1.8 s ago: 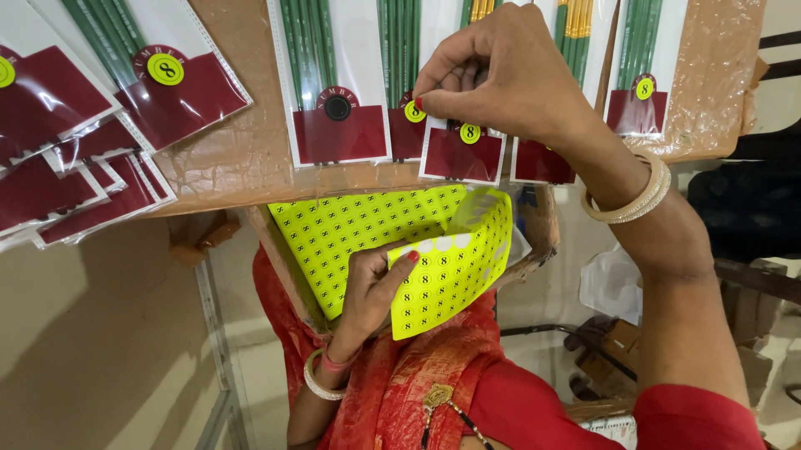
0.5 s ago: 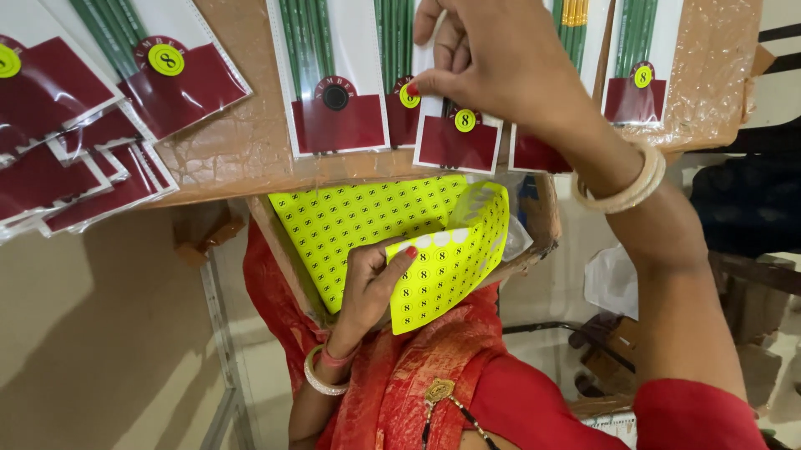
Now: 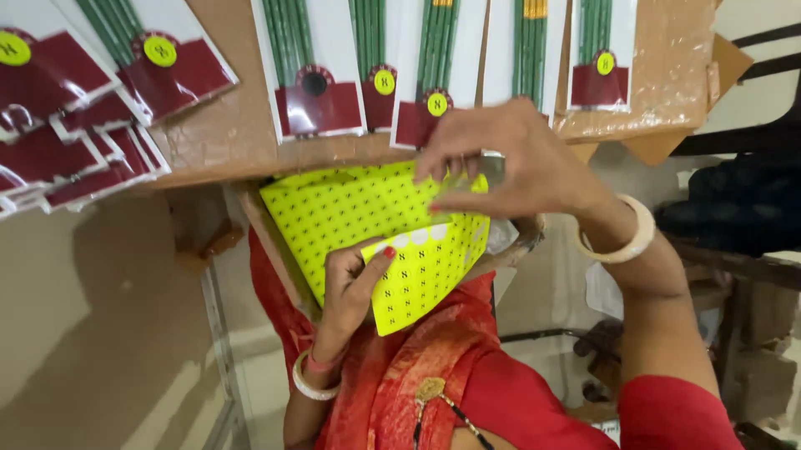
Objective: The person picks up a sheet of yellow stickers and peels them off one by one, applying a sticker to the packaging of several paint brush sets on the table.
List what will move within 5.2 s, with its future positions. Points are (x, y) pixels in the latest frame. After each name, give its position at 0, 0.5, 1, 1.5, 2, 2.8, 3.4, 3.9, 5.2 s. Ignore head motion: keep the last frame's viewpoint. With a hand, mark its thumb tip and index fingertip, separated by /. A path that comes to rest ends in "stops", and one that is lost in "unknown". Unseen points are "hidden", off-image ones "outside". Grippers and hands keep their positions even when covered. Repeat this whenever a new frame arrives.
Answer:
yellow sticker sheet: (428, 269) (437, 269) (456, 288) (456, 310) (445, 281) (439, 275) (441, 278) (440, 278) (464, 268)
round yellow number 8 sticker: hidden hidden (453, 248) (443, 229) (433, 208) (305, 99) (311, 102) (308, 99) (268, 72)
left hand: (390, 255)/(395, 268) (383, 255)/(372, 212) (439, 257)/(437, 247) (426, 273)/(424, 271) (425, 259)/(426, 249) (420, 260)/(424, 251) (420, 261)/(425, 251) (419, 261)/(423, 251) (376, 164)/(353, 126)
right hand: (431, 191)/(423, 165) (468, 246)/(455, 230) (464, 254)/(455, 233) (457, 269)/(458, 265) (438, 202)/(432, 198) (322, 90)/(315, 78) (324, 89)/(321, 79) (319, 92)/(317, 79) (529, 263)/(524, 244)

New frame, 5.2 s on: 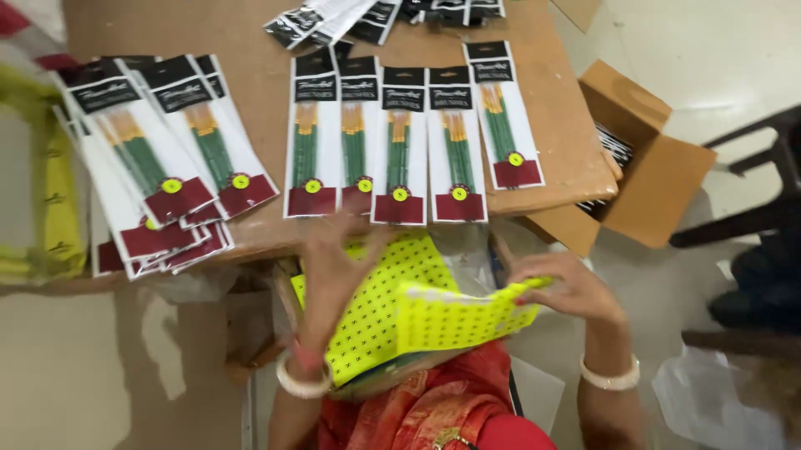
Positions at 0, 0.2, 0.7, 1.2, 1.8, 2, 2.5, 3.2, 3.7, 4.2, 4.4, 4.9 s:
yellow sticker sheet: (466, 318) (483, 298) (514, 302) (519, 328) (471, 116) (463, 112) (414, 102) (557, 29) (512, 120) (469, 233) (481, 255) (430, 292)
pack of green paint brushes: (314, 135) (304, 135) (341, 131) (390, 144) (426, 159) (447, 179) (433, 199) (348, 53) (95, 121) (110, 142) stops
pack of green paint brushes: (358, 132) (358, 132) (356, 117) (355, 100) hidden hidden hidden hidden hidden hidden hidden hidden
pack of green paint brushes: (456, 145) (456, 145) (456, 145) (456, 145) (456, 145) (503, 206) (473, 213) (390, 43) (145, 112) (157, 135) stops
pack of green paint brushes: (503, 115) (503, 115) (503, 115) (503, 115) (530, 170) (517, 182) (481, 203) (411, 36) (169, 112) hidden hidden hidden
round yellow number 8 sticker: (312, 186) (319, 187) (335, 188) (382, 189) (433, 192) hidden hidden hidden (109, 168) (110, 187) stops
left hand: (384, 237)/(366, 214) (330, 167)/(280, 142) (335, 149)/(311, 136) (396, 148)/(338, 112) (435, 156)/(426, 134) (450, 157)/(448, 141) (438, 169)/(437, 141) (366, 120)/(361, 118) (124, 152)/(95, 140) (381, 197)/(365, 113) (456, 240)/(457, 183) (412, 268)/(410, 248)
right hand: (518, 307)/(512, 292) (552, 312)/(548, 300) (573, 321)/(574, 307) (600, 330)/(594, 321) (523, 119)/(516, 116) (516, 123)/(499, 120) (480, 108)/(463, 96) (610, 83)/(596, 50) (586, 123)/(569, 96) (530, 210)/(519, 198) (523, 219)/(523, 209) (468, 232)/(458, 216)

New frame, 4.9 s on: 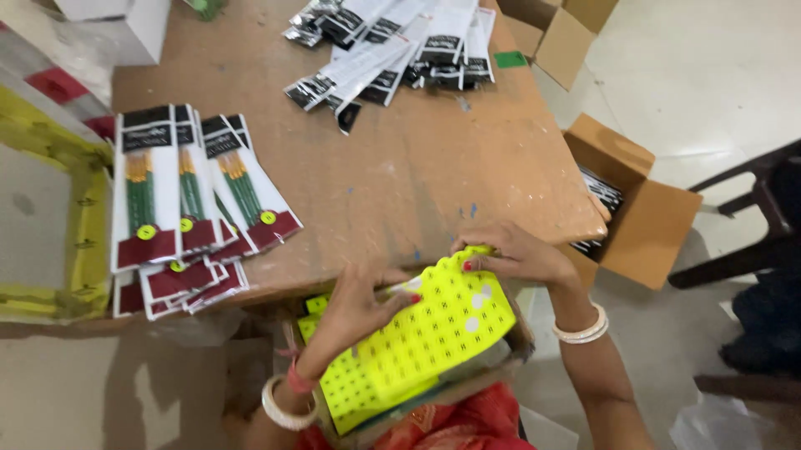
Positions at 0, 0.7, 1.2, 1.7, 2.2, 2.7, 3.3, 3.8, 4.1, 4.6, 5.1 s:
yellow sticker sheet: (432, 323) (421, 317) (439, 333) (450, 349) (438, 360) (436, 363) stops
pack of green paint brushes: hidden hidden (414, 162) (451, 186) stops
round yellow number 8 sticker: hidden hidden hidden (429, 308) (437, 318) (443, 306) (419, 249) stops
left hand: (413, 300)/(412, 282) (383, 318)/(381, 303) (409, 322)/(407, 304) (417, 327)/(417, 313) (426, 336)/(430, 325) (425, 335)/(429, 323) (427, 346)/(431, 338) stops
right hand: (465, 265)/(456, 250) (356, 61)/(347, 49) (422, 131)/(427, 133) (469, 152)/(470, 135) (450, 319)/(439, 307) (454, 304)/(447, 298) (426, 244)/(418, 240) (425, 247)/(418, 242) (426, 246)/(418, 241) stops

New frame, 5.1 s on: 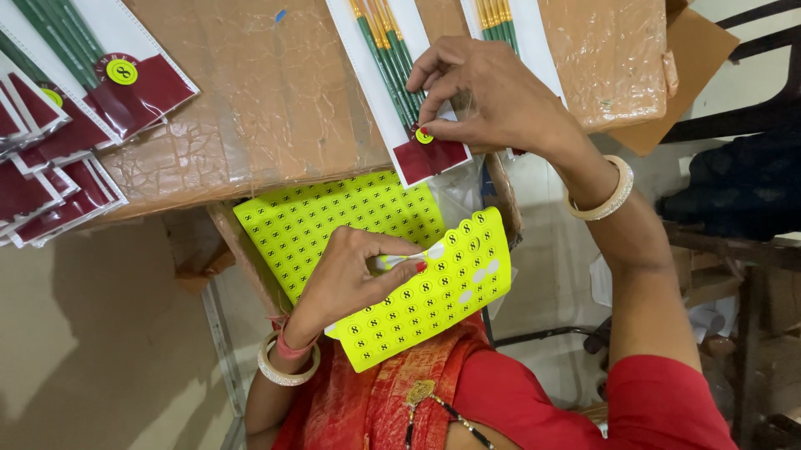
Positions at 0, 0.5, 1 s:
round yellow number 8 sticker: (424, 135) (421, 127) (424, 119)
right hand: (429, 129)/(429, 120) (419, 129)/(420, 66) (463, 240)/(447, 230)

